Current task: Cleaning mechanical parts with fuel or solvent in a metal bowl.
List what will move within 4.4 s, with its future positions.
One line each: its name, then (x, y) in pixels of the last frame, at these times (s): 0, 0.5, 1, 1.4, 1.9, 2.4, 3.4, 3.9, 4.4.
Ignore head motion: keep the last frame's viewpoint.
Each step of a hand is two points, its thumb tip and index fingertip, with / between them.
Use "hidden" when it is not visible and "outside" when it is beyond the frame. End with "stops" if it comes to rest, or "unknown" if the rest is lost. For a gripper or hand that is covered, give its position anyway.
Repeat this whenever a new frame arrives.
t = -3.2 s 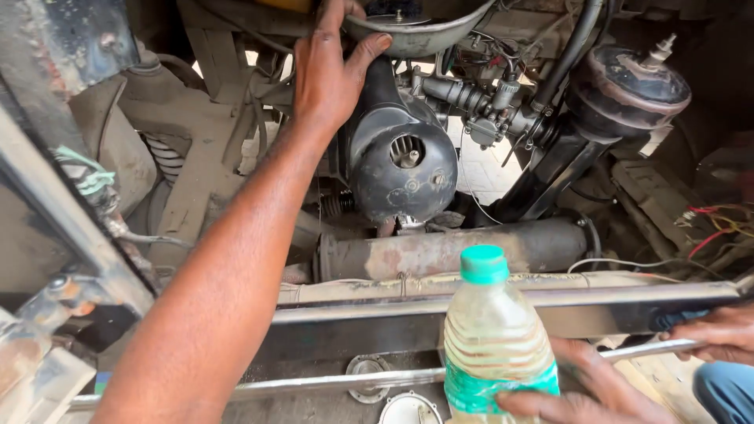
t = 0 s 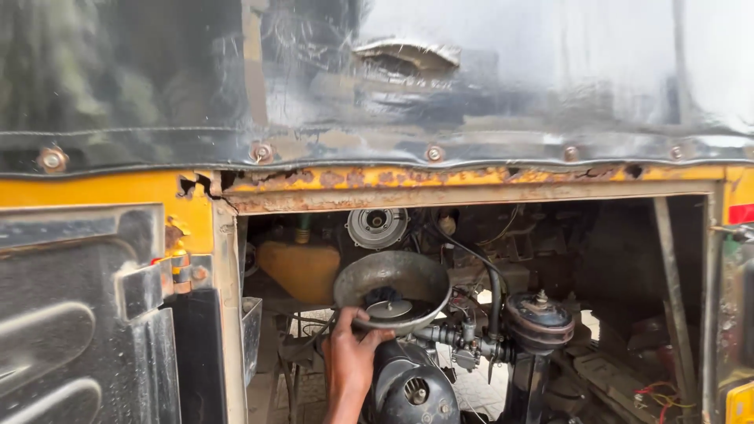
metal washing bowl: (392, 292) (450, 194) outside outside outside outside outside outside outside
large black diaphragm with silver disc: (389, 309) (417, 219) outside outside outside outside outside stops
dark cleaning rag: (381, 294) (426, 190) outside outside outside outside outside stops
metal bowl of bolts: hidden outside outside outside outside outside outside (509, 403) hidden
left hand: (386, 329)/(368, 319) (370, 254)/(357, 235) outside outside outside outside outside unknown

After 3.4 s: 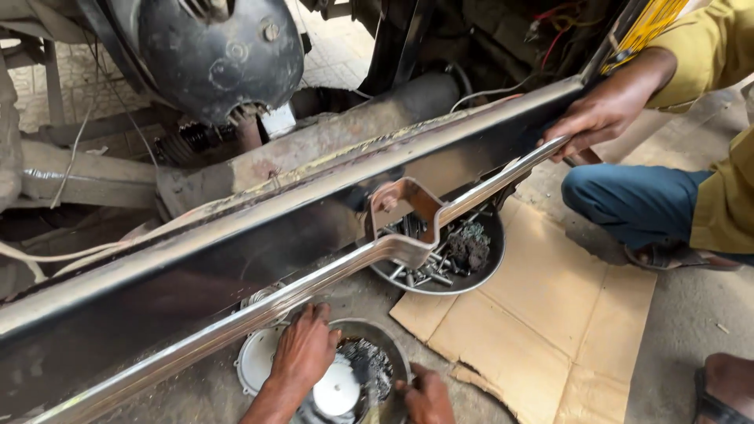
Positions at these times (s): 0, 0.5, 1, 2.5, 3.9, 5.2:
metal washing bowl: (353, 375) (355, 398) stops
large black diaphragm with silver disc: (336, 389) (336, 389) (336, 389) (287, 377) (329, 407) outside
dark cleaning rag: (365, 363) (365, 363) (365, 363) (353, 395) (357, 393) (306, 388)
metal bowl of bolts: (441, 245) (456, 210) hidden hidden hidden (412, 248)
right hand: (404, 381)/(414, 366) (441, 285)/(431, 285) (424, 267)/(421, 261) (383, 370)/(369, 366) (376, 412)/(376, 396) (318, 366)/(311, 365)

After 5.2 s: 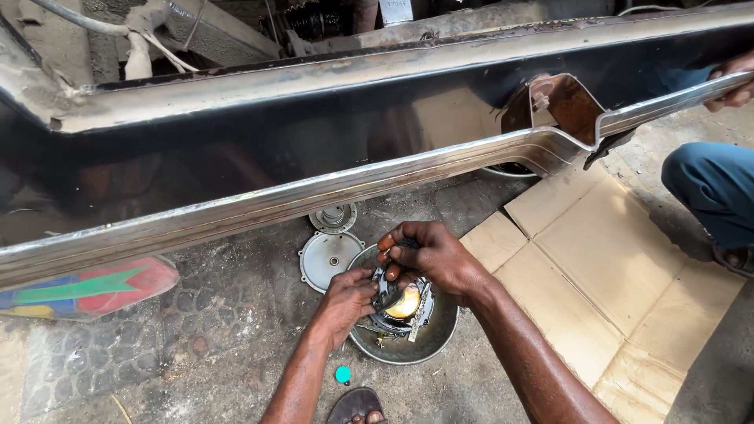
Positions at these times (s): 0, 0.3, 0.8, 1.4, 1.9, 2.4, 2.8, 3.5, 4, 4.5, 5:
small black diaphragm with brass disc: (383, 289) (368, 285) (368, 279) (379, 291) (369, 286) (365, 282) (376, 285) (386, 294) (378, 293) (385, 288) (373, 283)
dark cleaning rag: (401, 253) (398, 279) (410, 279) (395, 264) (394, 276) (406, 281) (409, 286) (398, 286) (387, 280) (415, 272) (397, 281)
left hand: (376, 285)/(380, 275) (348, 285)/(355, 273) (375, 291)/(377, 273) (382, 313)/(385, 278) (369, 301)/(365, 273) (370, 295)/(370, 260) (376, 292)/(376, 277) (391, 309)/(392, 293) (387, 312)/(389, 282) (388, 311)/(380, 274) (376, 303)/(377, 281)
right hand: (394, 252)/(385, 251) (397, 294)/(397, 264) (408, 293)/(404, 274) (387, 268)/(392, 269) (403, 290)/(396, 278) (404, 285)/(401, 282) (414, 303)/(406, 285) (398, 280)/(400, 277) (388, 272)/(396, 276) (406, 272)/(413, 269) (389, 286)/(392, 278)

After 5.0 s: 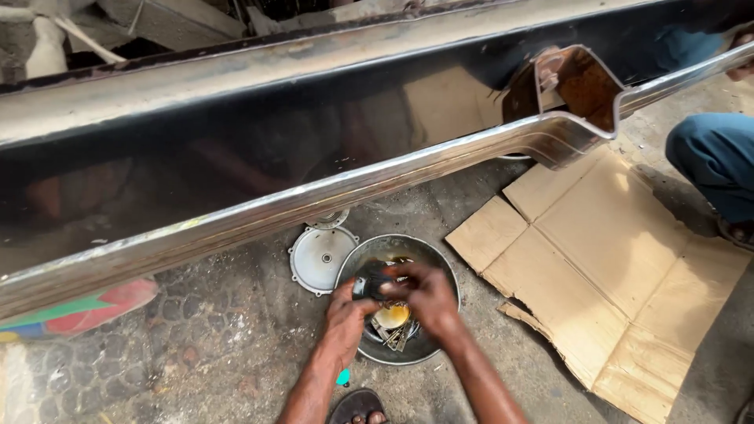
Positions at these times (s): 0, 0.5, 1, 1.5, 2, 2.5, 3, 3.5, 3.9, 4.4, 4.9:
small black diaphragm with brass disc: (373, 284) (384, 297) (395, 281) (363, 273) (404, 263) (399, 263) (362, 269) (382, 261) (380, 267) (392, 285) (370, 282)
dark cleaning rag: (398, 280) (395, 274) (429, 285) (389, 270) (420, 268) (409, 268) (404, 280) (401, 291) (393, 264) (407, 266) (406, 278)
left hand: (378, 305)/(377, 281) (390, 322)/(391, 293) (389, 278)/(395, 258) (354, 259)/(359, 253) (402, 266)/(406, 243) (392, 262)/(405, 255) (340, 253)/(354, 238) (360, 249)/(375, 237) (369, 261)/(385, 252) (411, 298)/(387, 250) (340, 257)/(370, 252)
right hand: (390, 285)/(392, 276) (387, 266)/(398, 274) (424, 283)/(420, 284) (401, 289)/(391, 267) (405, 272)/(415, 274) (406, 278)/(410, 277) (418, 301)/(407, 292) (390, 296)/(397, 292) (391, 272)/(394, 272) (414, 264)/(408, 279) (415, 300)/(413, 276)

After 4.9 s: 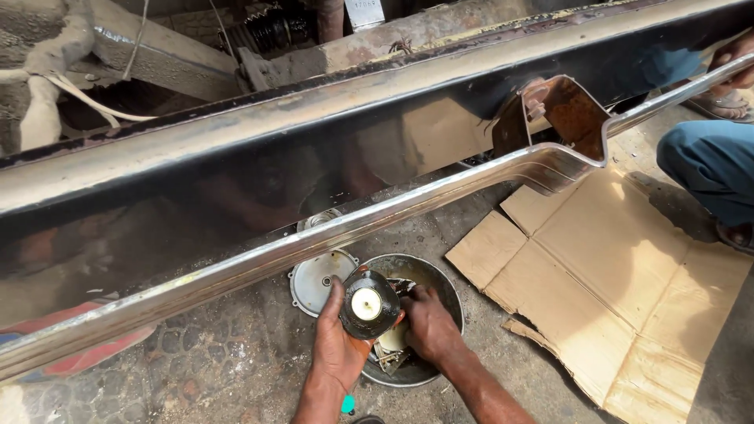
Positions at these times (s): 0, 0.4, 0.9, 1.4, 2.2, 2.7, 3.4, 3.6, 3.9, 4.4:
small black diaphragm with brass disc: (366, 304) (358, 301) (383, 300) (382, 307) (382, 280) (385, 289) (385, 300) (394, 287) (395, 292) (382, 294)
dark cleaning rag: (403, 294) (407, 297) (389, 287) (397, 286) (390, 298) (402, 304) (392, 276) (408, 304) (420, 287) (398, 294)
left hand: (334, 281)/(364, 273) (342, 278)/(368, 269) (372, 277)/(395, 267) (366, 274)/(396, 270) (363, 260)/(394, 259) (358, 262)/(386, 251) (364, 268)/(397, 260) (368, 263)/(400, 249) (374, 264)/(400, 251) (353, 272)/(383, 257)
right hand: (413, 317)/(410, 292) (412, 307)/(409, 296) (385, 298)/(386, 287) (387, 291)/(388, 290) (382, 300)/(384, 299) (399, 298)/(401, 298) (395, 294)/(389, 277) (413, 302)/(409, 296) (426, 280)/(420, 279) (408, 305)/(404, 299)

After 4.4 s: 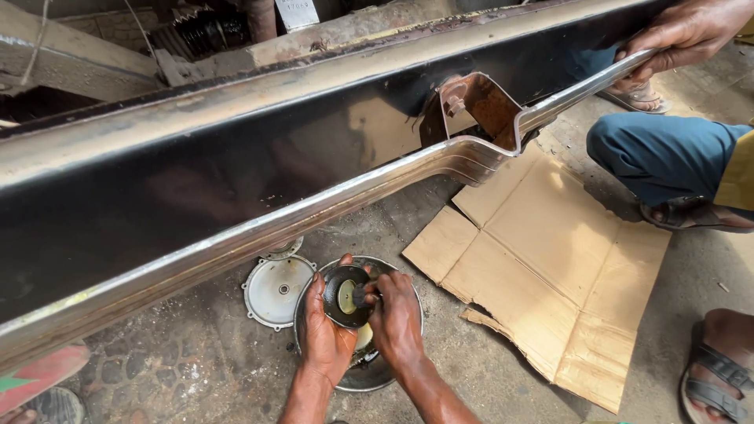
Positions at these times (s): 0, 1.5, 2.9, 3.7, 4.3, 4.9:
plastic bottle with green label: outside outside outside outside (586, 386) (460, 219)
small black diaphragm with brass disc: (349, 296) (346, 275) (358, 293) (343, 288) (355, 271) (349, 289)
dark cleaning rag: (365, 294) (378, 295) (373, 277) hidden hidden hidden
left hand: (317, 276)/(349, 258) (343, 244)/(364, 262) (328, 283)/(353, 261) (326, 270)/(354, 258) (332, 250)/(357, 245) (326, 263)/(345, 259)
right hand: (377, 305)/(372, 299) (381, 300)/(380, 287) (367, 281)/(366, 281) (551, 318)/(576, 312) (568, 337)/(564, 340) (443, 227)/(452, 196)

